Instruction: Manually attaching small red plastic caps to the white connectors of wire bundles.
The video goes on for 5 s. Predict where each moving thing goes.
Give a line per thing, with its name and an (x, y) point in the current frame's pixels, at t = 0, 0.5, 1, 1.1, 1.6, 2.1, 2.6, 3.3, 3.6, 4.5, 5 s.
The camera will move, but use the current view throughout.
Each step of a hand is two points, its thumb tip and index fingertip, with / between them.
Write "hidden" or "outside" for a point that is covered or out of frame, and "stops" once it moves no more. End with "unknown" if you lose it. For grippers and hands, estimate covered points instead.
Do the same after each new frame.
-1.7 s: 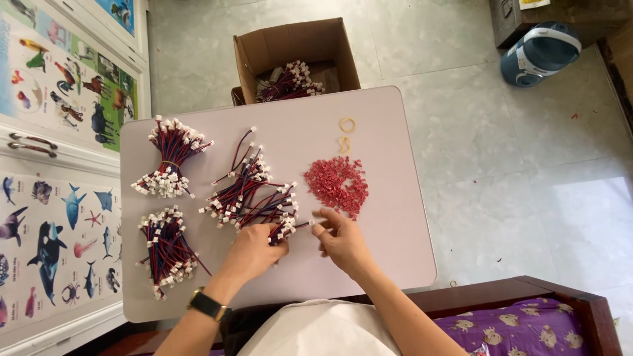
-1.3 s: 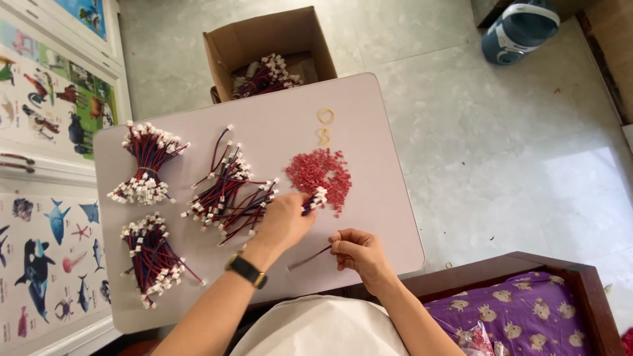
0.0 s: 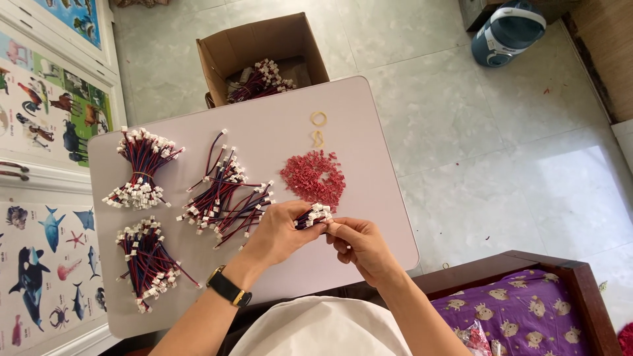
bundle of red and blue wires with white connectors: (307, 219) (303, 226) (292, 225) (294, 226) (282, 214) (233, 209) (318, 200) (293, 214) (294, 221) (251, 225) (254, 232)
single red and blue wire with white connectors: hidden hidden hidden hidden hidden (262, 236) (304, 245) hidden hidden hidden hidden
left hand: (325, 228)/(315, 230) (316, 235)/(309, 238) (317, 233)/(309, 238) (318, 231)/(307, 237) (311, 231)/(301, 229) (259, 218)/(251, 222) (314, 211)/(310, 205) (314, 224)/(300, 231) (309, 232)/(299, 237) (265, 233)/(267, 241) (266, 234)/(269, 232)
right hand: (329, 226)/(322, 225) (321, 227)/(320, 229) (326, 224)/(324, 230) (325, 222)/(324, 227) (301, 222)/(302, 225) (290, 233)/(288, 230) (328, 234)/(324, 234) (321, 221)/(321, 207) (316, 226)/(315, 228) (283, 232)/(279, 235) (282, 225)/(279, 230)

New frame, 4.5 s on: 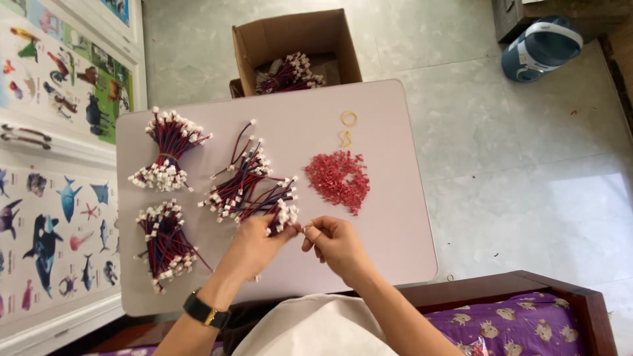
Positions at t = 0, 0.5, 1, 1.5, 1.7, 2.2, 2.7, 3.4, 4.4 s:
bundle of red and blue wires with white connectors: (277, 221) (282, 228) (272, 213) (245, 210) (239, 209) (298, 202) (373, 213) (337, 214) (298, 215)
single red and blue wire with white connectors: hidden (266, 174) (266, 174) (266, 174) (263, 175) (306, 227) (367, 242) hidden hidden
left hand: (291, 230)/(291, 238) (294, 231)/(298, 230) (302, 228)/(289, 229) (269, 221)/(269, 220) (255, 217)/(261, 223) (306, 214)/(306, 205) (361, 213)/(360, 214) (360, 225)/(343, 230) (324, 230)/(309, 232)
right hand: (308, 231)/(303, 233) (308, 224)/(304, 228) (291, 219)/(289, 225) (297, 195)/(293, 182) (295, 191)/(289, 181) (327, 241)/(323, 228) (369, 247)/(366, 240) (356, 224)/(350, 221) (317, 224)/(312, 229)

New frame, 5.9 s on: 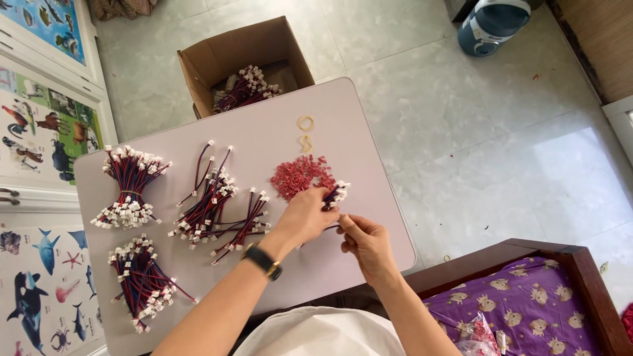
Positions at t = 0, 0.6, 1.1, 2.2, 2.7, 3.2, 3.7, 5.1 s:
bundle of red and blue wires with white connectors: (331, 198) (283, 219) (279, 221) (176, 223) (228, 222) (300, 202) (294, 202) (273, 233)
single red and blue wire with white connectors: hidden hidden hidden (224, 216) (217, 203) (326, 194) (359, 222) hidden
left hand: (337, 213)/(330, 210) (304, 229)/(287, 238) (299, 221)/(290, 231) (203, 217)/(210, 238) (238, 235)/(237, 232) (303, 214)/(302, 206) (305, 209)/(300, 208) (290, 234)/(285, 239)
right hand: (341, 218)/(337, 219) (311, 222)/(312, 206) (309, 217)/(305, 220) (263, 204)/(264, 197) (240, 195)/(238, 190) (361, 191)/(356, 188) (395, 211)/(387, 208) (297, 222)/(295, 230)

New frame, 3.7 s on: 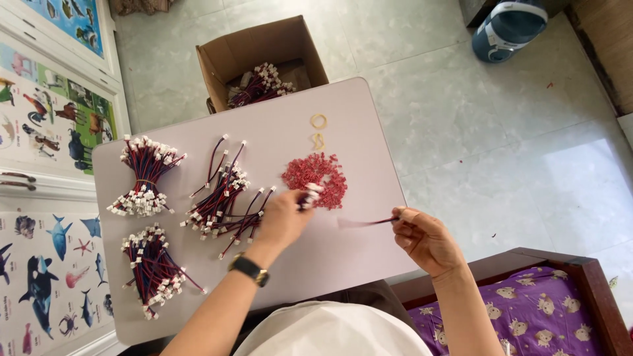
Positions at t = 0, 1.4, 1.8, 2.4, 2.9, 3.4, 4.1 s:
bundle of red and blue wires with white connectors: (305, 200) (284, 229) (275, 221) (185, 224) (302, 196) (319, 201) (295, 216)
single red and blue wire with white connectors: hidden (238, 211) (238, 211) (228, 206) (302, 259) (308, 246) hidden
left hand: (315, 207)/(309, 205) (301, 231)/(297, 235) (298, 238)/(286, 234) (218, 227)/(205, 239) (301, 205)/(300, 200) (326, 210)/(315, 209) (318, 224)/(294, 231)
right hand: (406, 214)/(397, 210) (309, 219)/(305, 227) (294, 232)/(290, 238) (245, 190)/(244, 188) (329, 241)/(324, 241) (330, 223)/(327, 226) (327, 220)/(320, 220)

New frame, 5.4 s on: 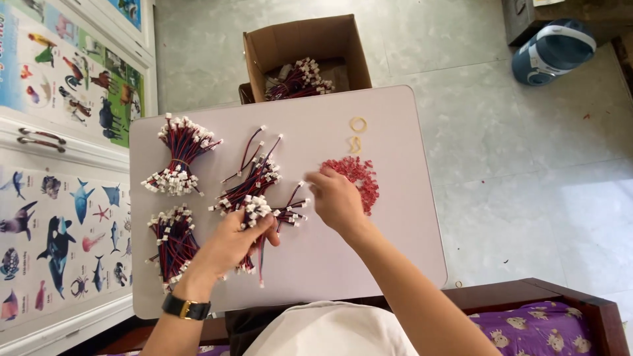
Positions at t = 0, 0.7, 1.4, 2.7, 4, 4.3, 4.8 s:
bundle of red and blue wires with white connectors: (251, 216) (291, 206) (336, 201) (328, 224) (315, 181) (331, 187) (332, 186)
single red and blue wire with white connectors: (289, 204) (342, 211) (336, 234) hidden hidden hidden hidden
single red and blue wire with white connectors: hidden hidden hidden hidden (305, 232) (318, 230) (323, 221)
left hand: (273, 217)/(275, 234) (306, 212)/(299, 210) (347, 211)/(340, 212) (340, 223)/(345, 223) (319, 193)/(313, 193) (327, 197)/(321, 192) (331, 198)/(325, 189)
right hand: (310, 189)/(306, 181) (384, 190)/(381, 185) (359, 215)/(357, 216) (348, 213)/(342, 218) (326, 227)/(324, 230) (341, 219)/(337, 221) (350, 207)/(345, 208)

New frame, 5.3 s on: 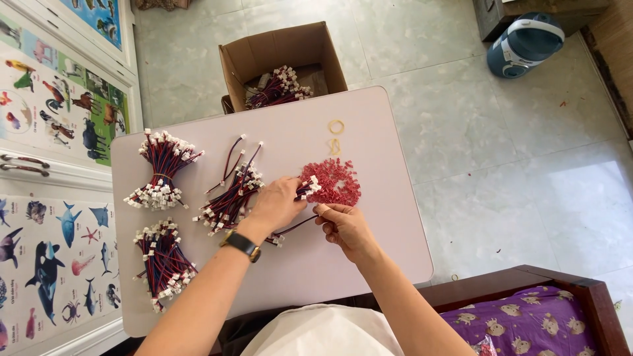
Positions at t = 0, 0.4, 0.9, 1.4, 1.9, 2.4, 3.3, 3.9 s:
bundle of red and blue wires with white connectors: (304, 189) (291, 198) (288, 205) (278, 197) (195, 197) (294, 174) (276, 201) (273, 202)
single red and blue wire with white connectors: hidden hidden hidden hidden (253, 227) (285, 236) hidden hidden
left hand: (307, 202)/(300, 194) (314, 206)/(296, 212) (305, 210)/(282, 221) (305, 212)/(292, 214) (215, 188)/(221, 202) (296, 186)/(290, 185) (302, 209)/(279, 221) (300, 209)/(271, 224)
right hand: (320, 207)/(317, 210) (315, 202)/(313, 203) (312, 203)/(310, 207) (303, 203)/(301, 208) (276, 212)/(269, 202) (305, 226)/(306, 222) (305, 204)/(298, 202) (306, 207)/(305, 196)

